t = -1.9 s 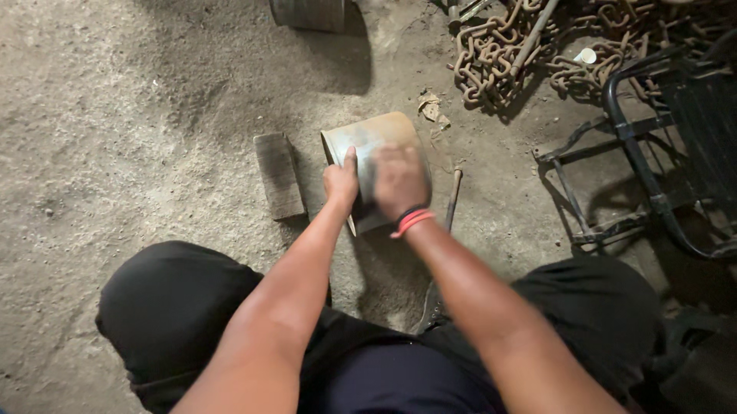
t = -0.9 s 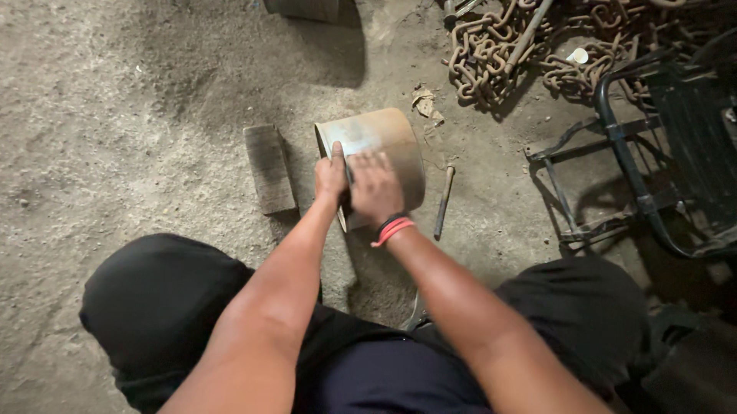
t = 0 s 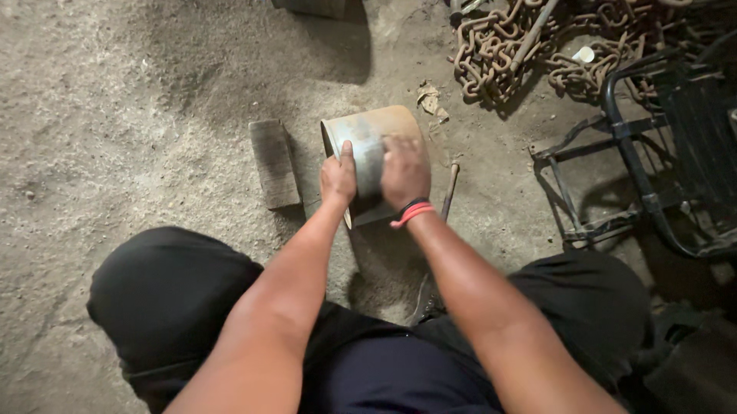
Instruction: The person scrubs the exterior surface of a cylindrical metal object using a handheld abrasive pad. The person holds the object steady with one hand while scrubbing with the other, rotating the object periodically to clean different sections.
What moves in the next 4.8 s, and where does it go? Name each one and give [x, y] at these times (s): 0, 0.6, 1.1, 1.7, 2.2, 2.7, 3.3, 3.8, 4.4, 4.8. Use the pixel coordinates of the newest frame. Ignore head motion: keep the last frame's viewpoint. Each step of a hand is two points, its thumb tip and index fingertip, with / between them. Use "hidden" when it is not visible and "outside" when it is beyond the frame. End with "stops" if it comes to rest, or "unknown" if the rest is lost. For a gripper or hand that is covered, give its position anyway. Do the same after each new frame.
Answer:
small dark abrasive pad: hidden hidden hidden hidden [378, 151] [398, 145] [397, 145] [406, 141] [420, 133] [417, 143]
right hand: [388, 157]/[386, 142] [371, 169]/[366, 155] [369, 171]/[366, 159] [395, 152]/[392, 138] [379, 165]/[376, 151] [392, 155]/[407, 131] [390, 149]/[410, 131] [412, 137]/[415, 130] [424, 134]/[416, 117] [416, 140]/[416, 133]

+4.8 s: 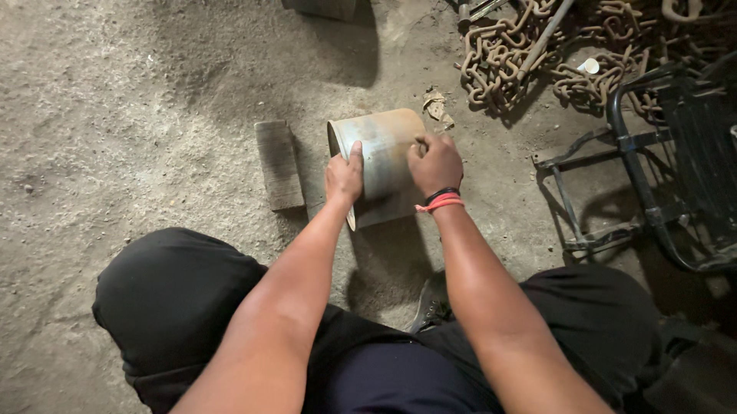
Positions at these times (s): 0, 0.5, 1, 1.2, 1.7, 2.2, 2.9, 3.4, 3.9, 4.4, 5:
small dark abrasive pad: [420, 147] [412, 160] hidden hidden hidden hidden hidden hidden hidden [359, 165] hidden
left hand: [358, 142]/[352, 158] [360, 135]/[338, 147] [358, 137]/[341, 151] [352, 137]/[340, 151] [345, 139]/[337, 152] [341, 139]/[334, 152] stops
right hand: [419, 145]/[420, 137] [402, 163]/[415, 155] [380, 157]/[387, 148] [405, 143]/[411, 137] [409, 134]/[414, 126] [414, 139]/[420, 132] [386, 155]/[390, 149] [385, 155]/[386, 152] [381, 160]/[383, 157] [368, 166]/[370, 171] [394, 145]/[400, 149]

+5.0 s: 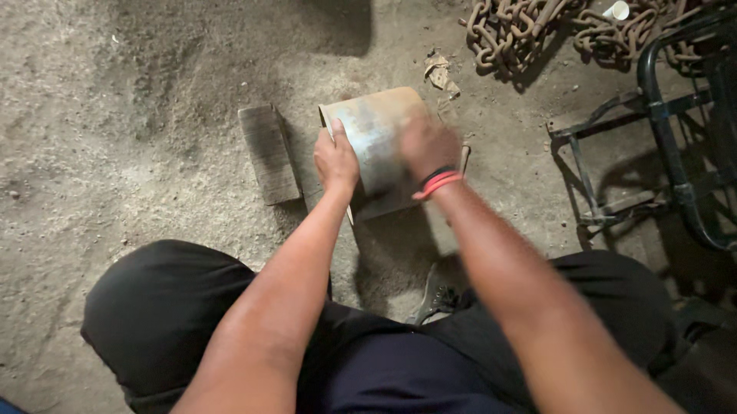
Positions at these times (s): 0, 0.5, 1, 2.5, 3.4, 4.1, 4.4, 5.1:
right hand: [401, 124]/[407, 129] [416, 113]/[421, 111] [413, 112]/[418, 106] [370, 151]/[369, 145] [381, 136]/[385, 141] [412, 122]/[416, 126] [387, 141]/[390, 142] [406, 122]/[410, 118]

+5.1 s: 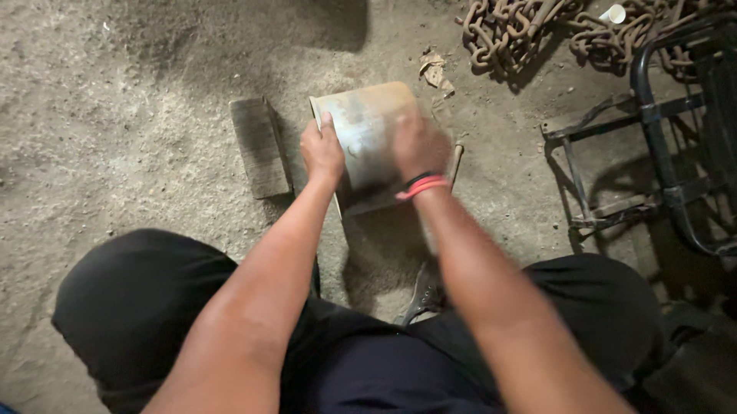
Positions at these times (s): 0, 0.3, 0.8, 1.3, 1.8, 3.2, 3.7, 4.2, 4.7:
right hand: [395, 119]/[399, 115] [370, 135]/[373, 137] [398, 117]/[399, 114] [386, 124]/[390, 122] [394, 125]/[399, 130] [423, 113]/[431, 112] [433, 117]/[439, 117] [398, 127]/[404, 124] [406, 116]/[413, 115]

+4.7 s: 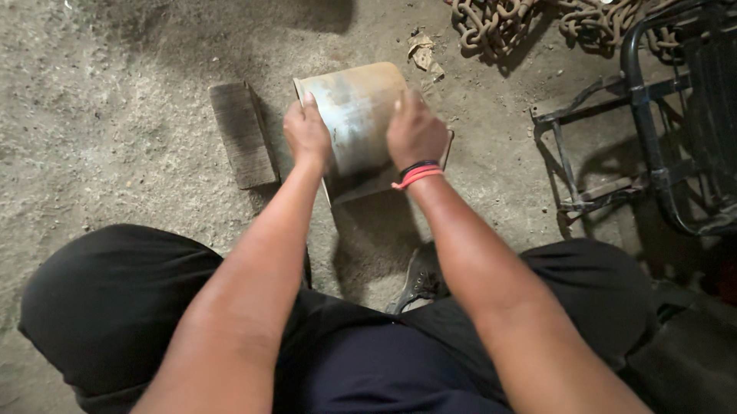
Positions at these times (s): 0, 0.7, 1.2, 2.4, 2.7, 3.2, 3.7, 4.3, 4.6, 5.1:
rusty cylindrical metal pot: [358, 131] [360, 130] [359, 130] [370, 133] [368, 126] [367, 130] [373, 128] [366, 119] [371, 130] [376, 122]
small dark abrasive pad: hidden [339, 135] hidden hidden [401, 134] hidden hidden [391, 135] [388, 135] [384, 136]
left hand: [308, 93]/[311, 111] [309, 92]/[310, 107] [310, 91]/[312, 106] [335, 92]/[324, 106] [335, 73]/[321, 88] [333, 83]/[320, 93] [337, 83]/[323, 92] [329, 65]/[317, 74] [338, 86]/[322, 94] [338, 70]/[325, 80]
right hand: [393, 104]/[400, 103] [354, 133]/[356, 131] [360, 133]/[364, 125] [410, 68]/[415, 64] [399, 134]/[404, 129] [405, 77]/[411, 75] [414, 95]/[420, 91] [385, 139]/[391, 139] [391, 69]/[400, 71] [380, 136]/[388, 136]

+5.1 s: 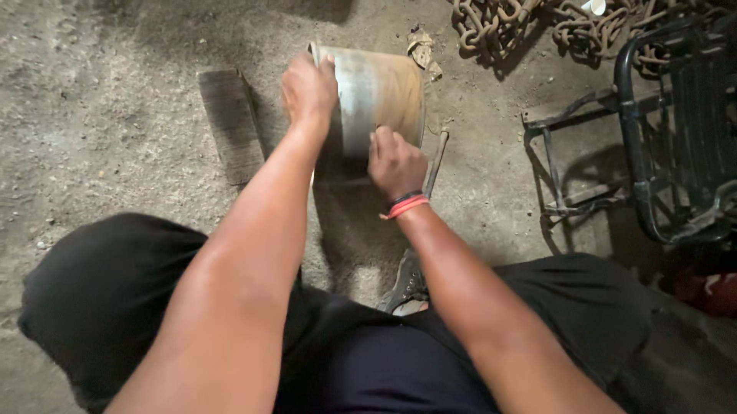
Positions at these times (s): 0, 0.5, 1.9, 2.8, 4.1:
rusty cylindrical metal pot: [367, 116] [359, 115] [364, 133] [357, 126] [362, 120]
left hand: [330, 58]/[315, 68] [318, 55]/[304, 67] [375, 148]/[358, 75] [370, 143]/[365, 73] [366, 152]/[388, 65]
right hand: [372, 131]/[380, 131] [364, 94]/[371, 94] [400, 75]/[407, 77] [397, 73]/[405, 75] [399, 88]/[406, 91]

